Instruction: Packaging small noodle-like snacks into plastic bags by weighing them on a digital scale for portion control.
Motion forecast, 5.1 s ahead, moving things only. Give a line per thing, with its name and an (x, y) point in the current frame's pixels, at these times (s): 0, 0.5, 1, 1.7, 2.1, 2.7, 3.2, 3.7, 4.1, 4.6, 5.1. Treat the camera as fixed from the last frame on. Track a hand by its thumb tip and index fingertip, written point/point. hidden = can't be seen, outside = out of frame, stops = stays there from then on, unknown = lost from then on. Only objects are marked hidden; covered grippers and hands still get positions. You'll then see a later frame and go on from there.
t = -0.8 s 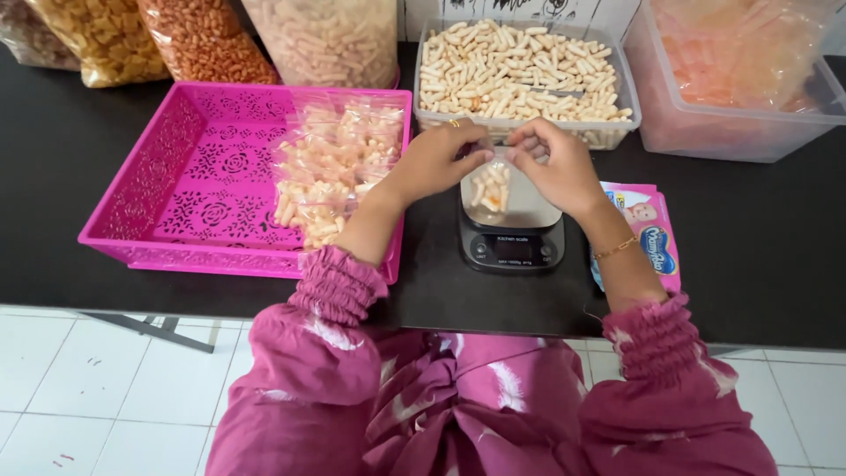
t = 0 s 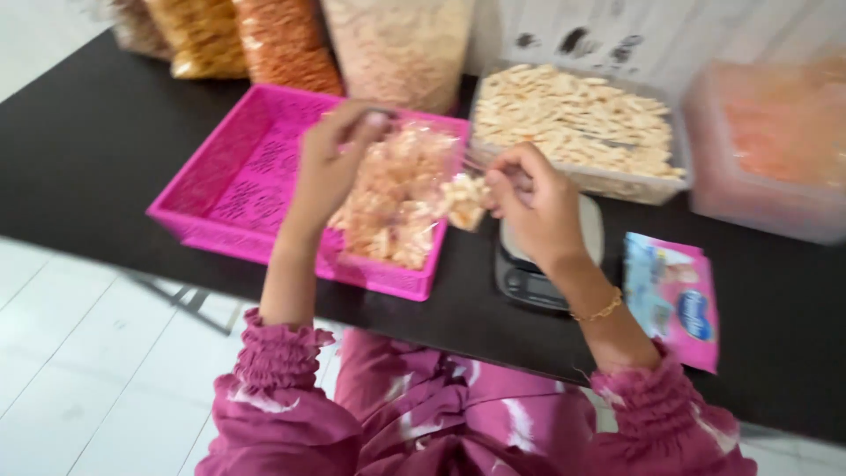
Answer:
small clear bag filled with snacks: (465, 196) (337, 231) (374, 230) hidden hidden hidden hidden hidden hidden hidden hidden
small empty clear zip bag: hidden hidden hidden hidden outside (766, 85) (630, 6) (599, 53) (595, 78) (591, 73) (593, 65)
left hand: (381, 120)/(392, 106) (290, 181)/(305, 174) (339, 151)/(341, 143) (651, 111)/(634, 109) (753, 156)/(770, 132) (744, 86)/(755, 74) (650, 21)/(637, 27) (594, 60)/(605, 57) (585, 84)/(573, 93) (597, 93)/(595, 54) (597, 84)/(597, 58)
right hand: (496, 174)/(496, 170) (346, 225)/(346, 222) (534, 154)/(539, 135) (764, 145)/(789, 131) (825, 118)/(824, 126) (799, 64)/(793, 65) (644, 22)/(640, 22) (596, 69)/(600, 66) (607, 69)/(607, 65) (599, 76)/(600, 58) (590, 83)/(585, 77)

